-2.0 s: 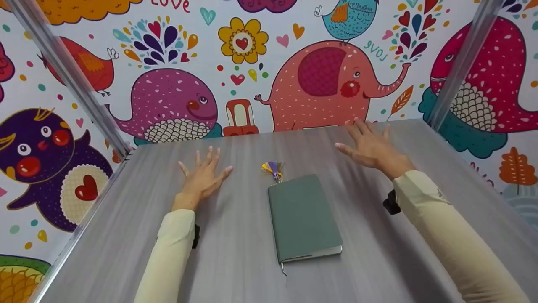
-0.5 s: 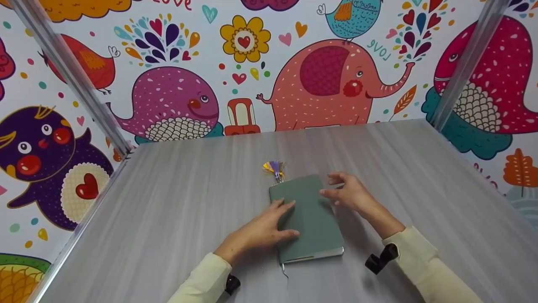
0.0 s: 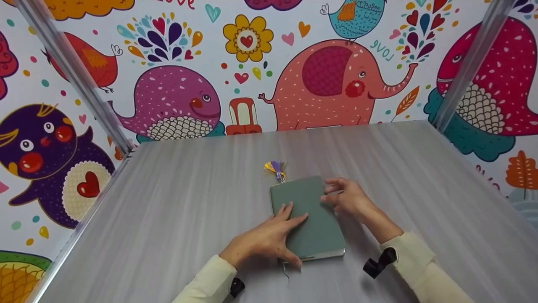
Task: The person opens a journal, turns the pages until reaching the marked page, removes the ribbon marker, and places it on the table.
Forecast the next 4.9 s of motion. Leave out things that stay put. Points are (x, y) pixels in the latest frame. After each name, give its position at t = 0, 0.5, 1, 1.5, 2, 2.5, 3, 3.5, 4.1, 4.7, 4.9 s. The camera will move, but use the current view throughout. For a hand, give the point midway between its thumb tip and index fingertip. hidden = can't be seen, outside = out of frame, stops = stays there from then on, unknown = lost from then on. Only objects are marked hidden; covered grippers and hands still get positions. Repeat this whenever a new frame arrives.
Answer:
green journal with white pages: (308, 219) (307, 216) (306, 215) (306, 213) (302, 212) (301, 215) (295, 216) (286, 216) (278, 216) stops
left hand: (306, 242) (303, 239) (303, 237) (300, 235) (294, 230) (298, 220) (285, 222) (260, 222) (238, 232) (260, 233) (268, 230)
right hand: (322, 193) (323, 195) (322, 192) (321, 188) (312, 185) (299, 193) (296, 216) (297, 231) (299, 234) (300, 237) (302, 242)

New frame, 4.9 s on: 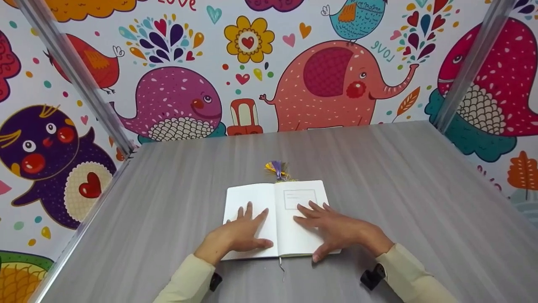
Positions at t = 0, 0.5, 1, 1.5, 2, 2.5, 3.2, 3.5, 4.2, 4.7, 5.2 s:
right hand: (304, 243) (304, 244) (304, 242) (314, 236) (314, 227) (311, 209) (313, 187) (310, 189) (289, 189) (267, 212) (270, 226)

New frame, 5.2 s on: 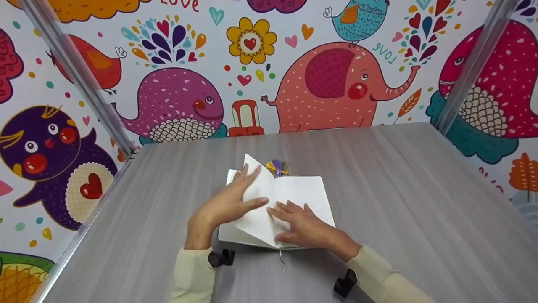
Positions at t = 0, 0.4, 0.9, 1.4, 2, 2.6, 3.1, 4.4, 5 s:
left hand: (263, 188) (258, 210) (268, 223) (276, 235) unknown
right hand: (272, 227) (278, 229) (283, 233) (301, 237) (303, 236) (302, 233) (302, 230) (307, 193) (316, 187)

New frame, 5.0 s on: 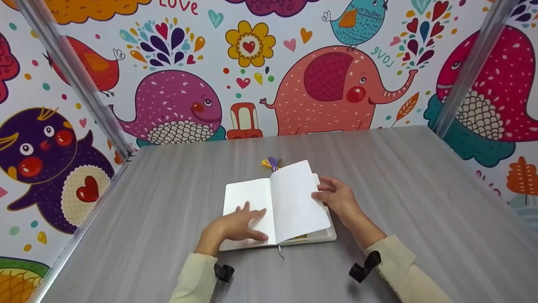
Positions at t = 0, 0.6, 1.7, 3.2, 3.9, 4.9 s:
left hand: (266, 227) (238, 186) (252, 187) (260, 228) unknown
right hand: (315, 190) (306, 187) (264, 242) (270, 247) (284, 208) (289, 201)

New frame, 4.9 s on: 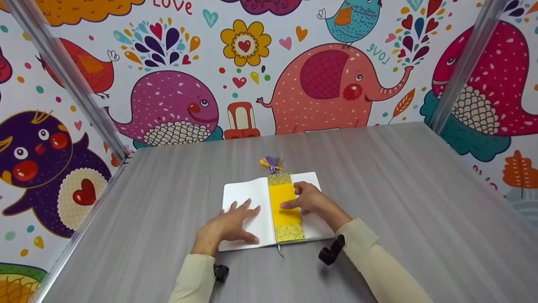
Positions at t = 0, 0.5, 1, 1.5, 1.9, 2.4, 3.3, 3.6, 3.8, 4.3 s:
yellow bookmark with purple tassel: (286, 207) (285, 208) (285, 205) (284, 204) (290, 201) (313, 181) (349, 161) (346, 179) (347, 186) (353, 196)
right hand: (287, 199) (288, 202) (288, 209) (288, 205) (298, 199) (321, 178) (359, 161) (357, 177) (356, 184) (361, 196)

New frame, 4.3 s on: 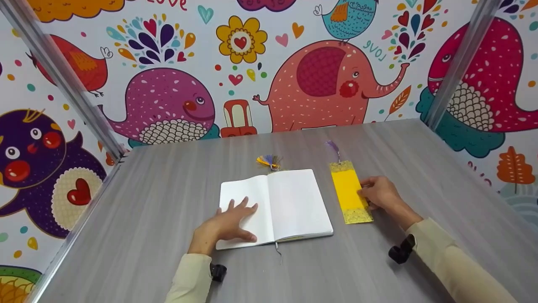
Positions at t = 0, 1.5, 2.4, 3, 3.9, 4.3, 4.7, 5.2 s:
right hand: (358, 192) (310, 204) (301, 227) (304, 227) (316, 193) (321, 190) (317, 192) (315, 190)

